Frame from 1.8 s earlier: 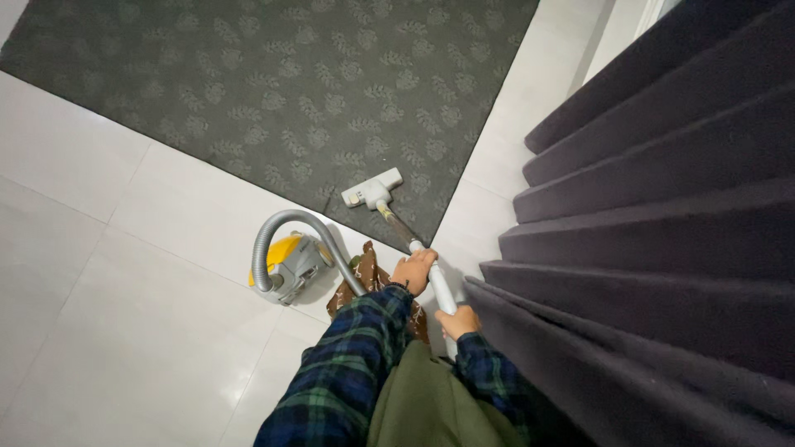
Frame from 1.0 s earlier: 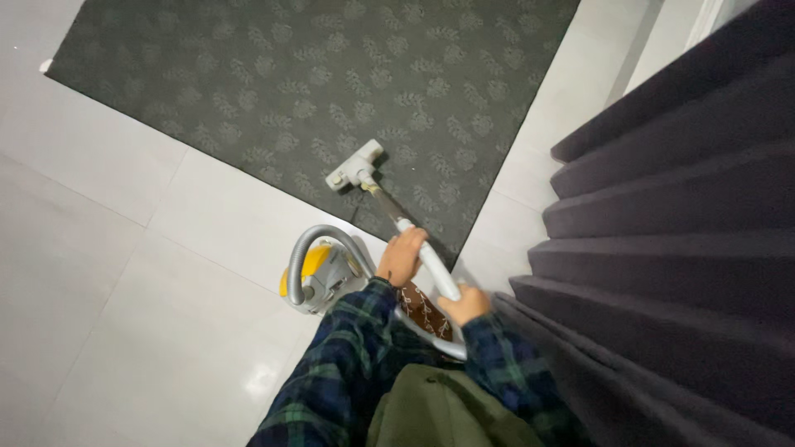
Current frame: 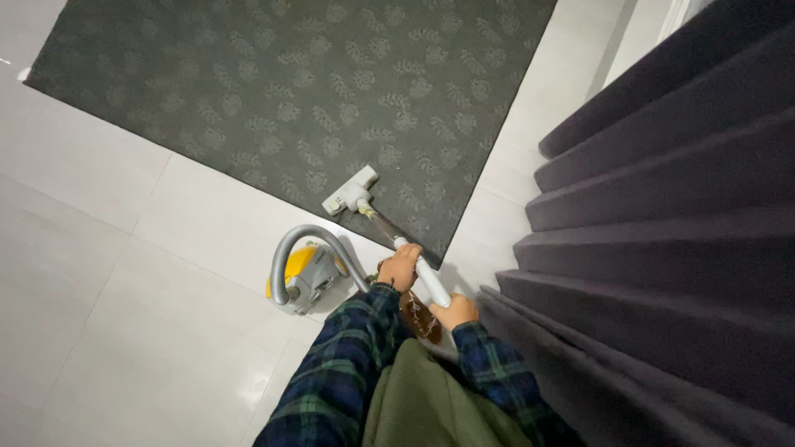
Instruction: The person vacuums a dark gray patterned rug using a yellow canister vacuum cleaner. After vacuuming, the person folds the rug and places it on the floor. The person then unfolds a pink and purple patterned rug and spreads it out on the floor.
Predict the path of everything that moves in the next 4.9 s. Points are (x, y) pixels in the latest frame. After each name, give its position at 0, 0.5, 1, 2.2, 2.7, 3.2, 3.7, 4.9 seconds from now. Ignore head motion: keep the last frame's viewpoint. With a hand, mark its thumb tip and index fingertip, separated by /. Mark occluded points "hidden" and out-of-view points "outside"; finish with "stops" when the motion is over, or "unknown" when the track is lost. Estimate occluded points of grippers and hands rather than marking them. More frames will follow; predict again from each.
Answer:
vacuum wand with gray floor nozzle: (397, 240) (404, 247) (385, 219) (390, 242) (405, 236) (403, 230) (415, 227) (416, 242)
left hand: (414, 269)/(419, 249) (419, 271)/(427, 260) (415, 263)/(407, 249) (409, 348)/(390, 336) (408, 342)/(390, 314) (393, 349)/(374, 314) (390, 339)/(384, 312) (375, 342)/(371, 319)
right hand: (432, 306)/(443, 300) (433, 311)/(450, 307) (427, 281)/(438, 281) (385, 286)/(390, 290) (407, 258)/(405, 260) (397, 251)/(401, 255) (408, 246)/(409, 252) (414, 253)/(414, 258)

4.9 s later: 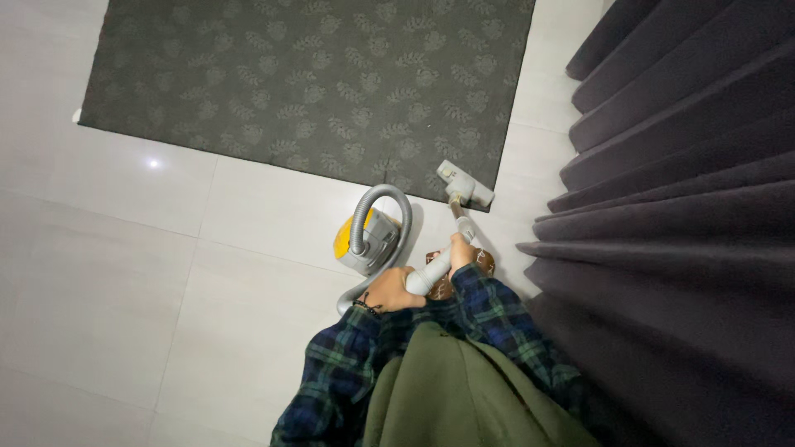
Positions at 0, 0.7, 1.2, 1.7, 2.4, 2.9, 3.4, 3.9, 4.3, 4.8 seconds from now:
vacuum wand with gray floor nozzle: (462, 222) (513, 170) (510, 146) (481, 163) (478, 179) (479, 169) (445, 153) (428, 161) (446, 168) (479, 191)
yellow and gray vacuum canister: (368, 241) (368, 241) (368, 241) (368, 241) (368, 241) (368, 241) (368, 241) (398, 203) (405, 193) (414, 184)
left hand: (422, 304)/(417, 284) (500, 242)/(486, 222) (512, 234)/(499, 216) (485, 254)/(472, 235) (478, 275)/(465, 255) (470, 242)/(476, 244) (428, 205)/(431, 209) (430, 230)/(404, 219) (420, 227)/(406, 208) (413, 226)/(403, 207)
right hand: (453, 235)/(450, 240) (498, 180)/(492, 187) (495, 169)/(492, 175) (473, 185)/(472, 194) (473, 198)/(473, 207) (479, 199)/(482, 200) (473, 197)/(473, 191) (474, 196)/(466, 181) (495, 198)/(492, 173) (524, 230)/(528, 210)

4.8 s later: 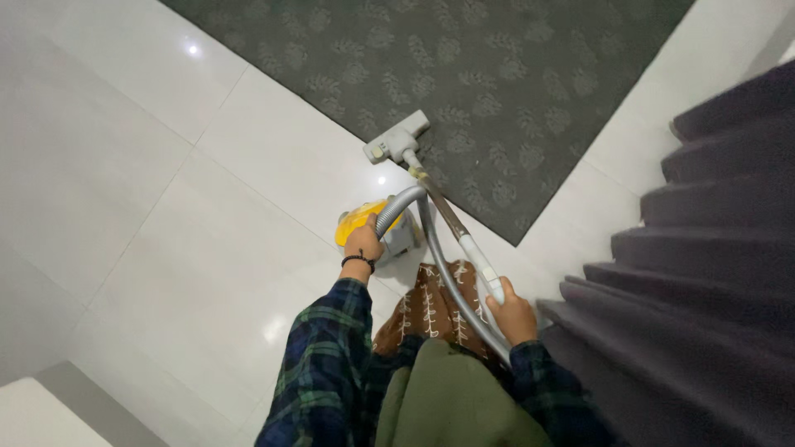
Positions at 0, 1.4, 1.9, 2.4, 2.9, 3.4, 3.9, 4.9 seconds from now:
vacuum wand with gray floor nozzle: (460, 233) (489, 212) (482, 217) (483, 226) (479, 155) (493, 214) (496, 242) (484, 278)
yellow and gray vacuum canister: (375, 230) (354, 225) (349, 224) (351, 232) (353, 229) (353, 237) (361, 224) (356, 223)
left hand: (376, 241)/(374, 215) (369, 225)/(365, 219) (369, 226)/(364, 209) (373, 231)/(368, 210) (380, 233)/(382, 211) (381, 237)/(384, 222) (389, 221)/(396, 211) (359, 230)/(364, 211)
right hand: (488, 296)/(501, 275) (500, 282)/(504, 282) (497, 292)/(509, 289) (502, 314)/(505, 308) (497, 223)/(504, 224) (510, 285)/(521, 283) (498, 316)/(506, 322) (473, 370)/(480, 374)

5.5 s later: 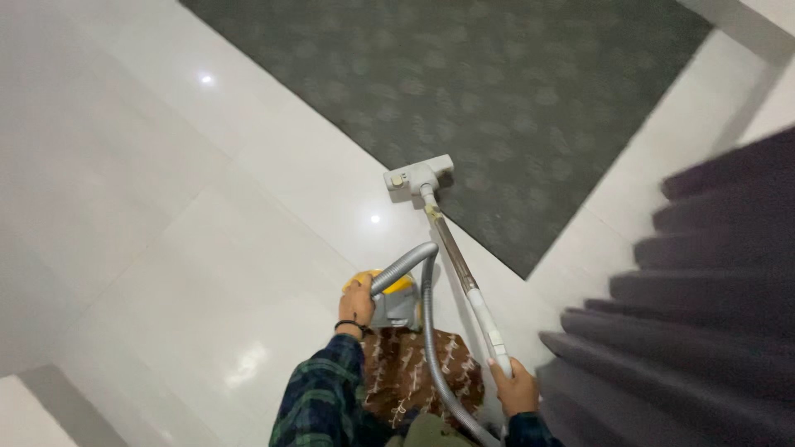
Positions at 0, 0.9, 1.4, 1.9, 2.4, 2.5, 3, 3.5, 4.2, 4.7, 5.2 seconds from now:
vacuum wand with gray floor nozzle: (466, 279) (415, 212) (385, 191) (350, 167) (320, 155) (320, 155) (326, 140) (338, 155) (317, 164) (351, 194) (330, 202)
yellow and gray vacuum canister: (384, 299) (347, 307) (329, 214) stops
dark gray patterned rug with pink reverse: (478, 93) (478, 93) (478, 93) (478, 93) (478, 93) (478, 93) (478, 93) (478, 93) (478, 93) (478, 93) (413, 73)
left hand: (368, 296)/(370, 278) (354, 311)/(343, 301) (415, 206)/(405, 206) (381, 193)/(383, 187) (349, 178)/(352, 172) (349, 175)/(352, 169) (352, 155)/(353, 151) (365, 178)/(385, 181) (371, 186)/(361, 196) (404, 218)/(392, 215) (396, 210)/(389, 204)
right hand: (490, 360)/(496, 364) (465, 260)/(474, 261) (431, 239)/(442, 236) (376, 217)/(387, 215) (349, 195)/(360, 190) (350, 190)/(360, 186) (356, 169)/(366, 164) (384, 187)/(378, 169) (427, 206)/(427, 193) (429, 197)/(428, 188) (435, 189)/(433, 183)

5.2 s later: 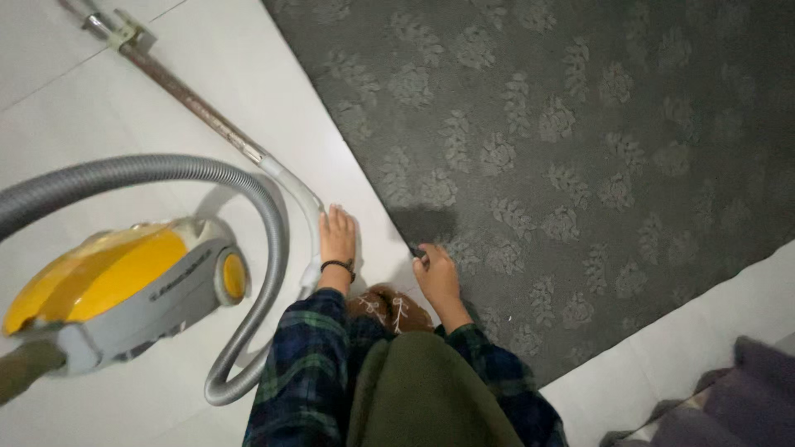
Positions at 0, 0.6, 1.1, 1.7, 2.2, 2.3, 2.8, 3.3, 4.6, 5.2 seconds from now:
dark gray patterned rug with pink reverse: (559, 155) (446, 147) (458, 113) (528, 36) (598, 18) (579, 26) (605, 29) (633, 26) (616, 46) outside
left hand: (348, 229)/(346, 211) (372, 219)/(376, 211) (419, 206)/(418, 196) (517, 251)/(522, 239) outside outside outside unknown
right hand: (416, 259)/(421, 245) (425, 287)/(441, 275) (416, 301)/(478, 311) (458, 331)/(516, 335) (657, 327)/outside (719, 310)/outside outside (765, 215)/outside outside outside

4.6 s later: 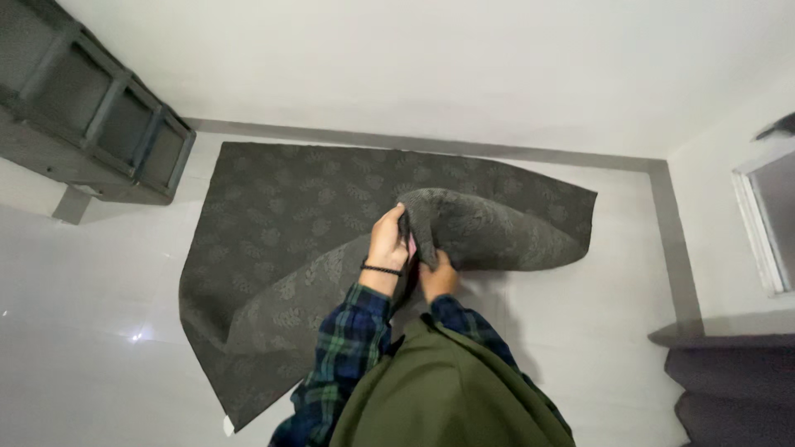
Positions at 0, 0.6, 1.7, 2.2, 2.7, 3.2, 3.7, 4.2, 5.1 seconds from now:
dark gray patterned rug with pink reverse: (360, 248) (334, 244) (340, 242) (336, 239) (333, 245) (326, 244) (319, 254) (323, 250) (307, 244)
left hand: (401, 206)/(409, 205) (386, 211)/(383, 209) (435, 216)/(424, 197) (455, 223)/(455, 217) (434, 246)/(403, 214) (373, 252)/(372, 253) (424, 242)/(421, 245) (407, 273)/(375, 253) (302, 302)/(295, 289)
right hand: (425, 262)/(437, 249) (575, 211)/(580, 202) (532, 204)/(527, 194) (478, 234)/(495, 192) (467, 207)/(475, 215) (548, 133)/(548, 137) (419, 273)/(428, 235) (430, 241)/(425, 221) (443, 176)/(448, 166)

